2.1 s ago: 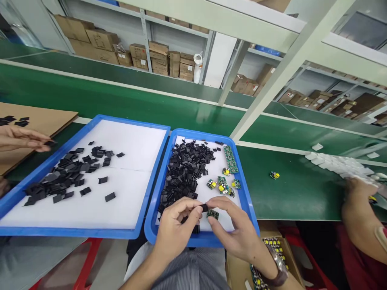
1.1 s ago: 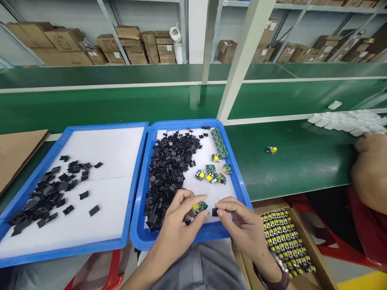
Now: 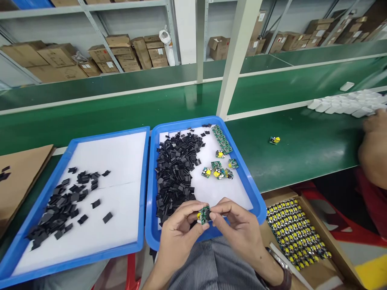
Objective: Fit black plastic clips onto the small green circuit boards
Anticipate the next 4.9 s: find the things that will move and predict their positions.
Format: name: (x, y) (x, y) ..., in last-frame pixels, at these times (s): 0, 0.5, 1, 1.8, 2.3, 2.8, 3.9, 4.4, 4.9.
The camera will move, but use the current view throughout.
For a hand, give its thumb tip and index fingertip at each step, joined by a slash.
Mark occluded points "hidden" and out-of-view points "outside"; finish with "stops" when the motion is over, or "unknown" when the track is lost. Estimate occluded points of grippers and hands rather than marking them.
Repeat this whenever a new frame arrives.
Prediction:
left hand: (207, 225)/(204, 207) (208, 222)/(211, 212) (209, 223)/(213, 214) (208, 222)/(210, 213) (206, 221)/(207, 205) (208, 223)/(206, 208) (206, 225)/(209, 210) (205, 224)/(204, 211) (205, 225)/(204, 213)
right hand: (213, 215)/(210, 214) (214, 216)/(210, 217) (216, 217)/(213, 219) (214, 216)/(209, 217) (213, 218)/(210, 209) (212, 224)/(206, 214) (211, 219)/(210, 217) stops

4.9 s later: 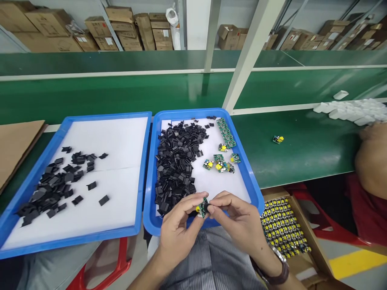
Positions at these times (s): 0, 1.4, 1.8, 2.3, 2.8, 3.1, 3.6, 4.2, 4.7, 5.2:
small green circuit board with yellow component: (203, 208) (207, 214) (205, 212) (205, 214) (208, 216) (208, 217) (206, 207) (204, 210) (234, 180) (272, 140)
black plastic clip: (207, 208) (211, 211) (211, 213) (211, 212) (212, 215) (212, 215) (206, 202) (202, 206) (234, 177) hidden
left hand: (204, 215)/(205, 202) (210, 222)/(210, 202) (206, 219)/(207, 202) (206, 219)/(209, 205) (207, 220)/(213, 209) (205, 220)/(213, 209) (208, 214)/(207, 196) (204, 213)/(205, 199) (217, 209)/(210, 183) (204, 188)/(207, 177)
right hand: (211, 209)/(210, 207) (212, 211)/(215, 211) (213, 213)/(217, 212) (214, 215)/(215, 214) (215, 217)/(215, 218) (213, 214)/(213, 219) (214, 215)/(211, 203) (210, 218)/(203, 210) (240, 182)/(237, 179) (269, 135)/(270, 132)

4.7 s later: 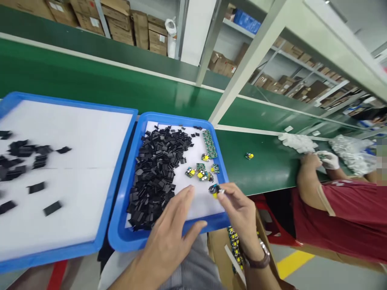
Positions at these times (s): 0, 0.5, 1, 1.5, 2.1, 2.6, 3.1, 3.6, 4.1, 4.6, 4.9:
small green circuit board with yellow component: (215, 190) (246, 156) (247, 159) (247, 159) (247, 159) (247, 159) hidden hidden hidden hidden hidden
small green circuit board with yellow component: (190, 172) (190, 172) (182, 185) (167, 207) (166, 223) (181, 209) (187, 209) (185, 214) (185, 217) (187, 219) (183, 213)
black plastic clip: hidden hidden (182, 161) (181, 180) (184, 208) (198, 202) (194, 209) (191, 214) (190, 216) (190, 217) (190, 210)
left hand: (197, 219)/(194, 192) (185, 198)/(190, 186) (184, 192)/(193, 185) (167, 194)/(176, 197) (179, 212)/(183, 219) (184, 214)/(186, 195) (182, 216)/(184, 197) (186, 225)/(188, 200) (186, 229)/(189, 206) (190, 226)/(196, 204) (186, 220)/(189, 202)
right hand: (220, 192)/(217, 190) (244, 152)/(245, 150) (183, 163)/(180, 161) (185, 184)/(180, 185) (188, 208)/(184, 210) (200, 204)/(200, 202) (198, 211)/(195, 208) (194, 218)/(191, 213) (195, 218)/(190, 218) (192, 218)/(189, 220) (194, 215)/(191, 208)

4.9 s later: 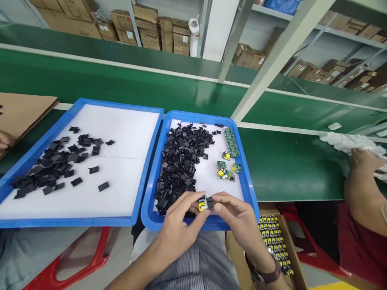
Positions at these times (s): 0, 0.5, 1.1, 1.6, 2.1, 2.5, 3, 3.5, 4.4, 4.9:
small green circuit board with yellow component: (203, 204) (200, 208) (269, 164) (278, 158) stops
black plastic clip: (209, 202) (200, 204) (268, 161) hidden hidden hidden hidden hidden hidden hidden
small green circuit board with yellow component: (223, 173) (223, 173) (223, 173) (223, 173) (209, 205) (207, 207) (207, 207) (210, 203) (203, 199) (202, 204)
black plastic clip: hidden hidden hidden hidden (203, 153) (203, 176) (210, 193) (234, 192) (218, 202) (208, 205)
left hand: (205, 211)/(209, 195) (202, 212)/(205, 199) (209, 202)/(217, 188) (212, 182)/(221, 184) (204, 213)/(211, 212) (200, 192)/(202, 175) (201, 198)/(211, 196) (212, 205)/(221, 192) (202, 204)/(205, 190) (204, 214)/(206, 197)
right hand: (213, 207)/(211, 200) (205, 219)/(200, 204) (273, 159)/(269, 164) (228, 156)/(224, 153) (206, 154)/(203, 155) (208, 178)/(204, 177) (211, 197)/(211, 190) (236, 196)/(235, 192) (221, 205)/(219, 202) (212, 206)/(209, 204)

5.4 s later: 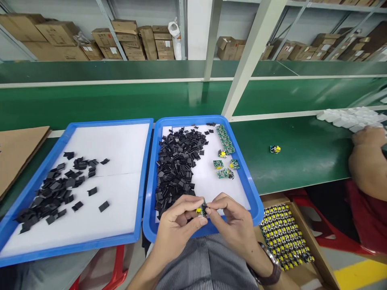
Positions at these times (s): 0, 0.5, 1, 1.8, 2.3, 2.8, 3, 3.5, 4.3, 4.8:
small green circuit board with yellow component: (202, 209) (200, 209) (239, 181) (276, 151) stops
black plastic clip: (206, 209) (204, 207) (237, 179) hidden hidden hidden hidden hidden hidden hidden
small green circuit board with yellow component: (229, 174) (229, 174) (229, 174) (227, 175) (203, 213) (181, 212) (183, 212) (201, 208) (202, 209) (202, 211)
black plastic clip: hidden hidden hidden hidden (199, 152) (198, 198) (199, 199) (214, 207) (211, 208) (207, 211)
left hand: (205, 219)/(204, 203) (200, 213)/(203, 199) (209, 214)/(209, 191) (216, 181)/(225, 180) (203, 219)/(207, 208) (193, 202)/(197, 205) (196, 203)/(201, 207) (206, 212)/(207, 195) (205, 222)/(203, 198) (202, 221)/(203, 204)
right hand: (209, 209)/(207, 211) (209, 216)/(204, 206) (243, 182)/(238, 180) (241, 148)/(239, 142) (201, 153)/(199, 154) (200, 202)/(197, 202) (205, 201)/(201, 202) (219, 207)/(215, 201) (215, 209)/(212, 206) (210, 213)/(208, 211)

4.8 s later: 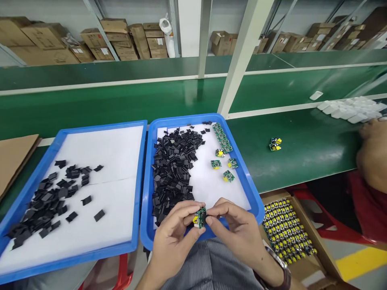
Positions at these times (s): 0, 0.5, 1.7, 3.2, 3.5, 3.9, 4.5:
small green circuit board with yellow component: (200, 217) (202, 220) (201, 217) (266, 150) stops
small green circuit board with yellow component: (216, 164) (216, 164) (216, 164) (216, 164) (213, 163) (205, 215) (176, 214)
black plastic clip: hidden hidden hidden hidden hidden (191, 159) (193, 184)
left hand: (201, 227)/(200, 210) (202, 228)/(207, 213) (202, 223)/(204, 205) (216, 187)/(223, 179) (205, 175)/(217, 172) (202, 219)/(213, 201) (183, 209)/(192, 201)
right hand: (209, 218)/(207, 217) (210, 219)/(208, 222) (210, 221)/(206, 211) (265, 145)/(270, 139) (252, 142)/(249, 136) (190, 163)/(188, 158) (195, 189)/(193, 190)

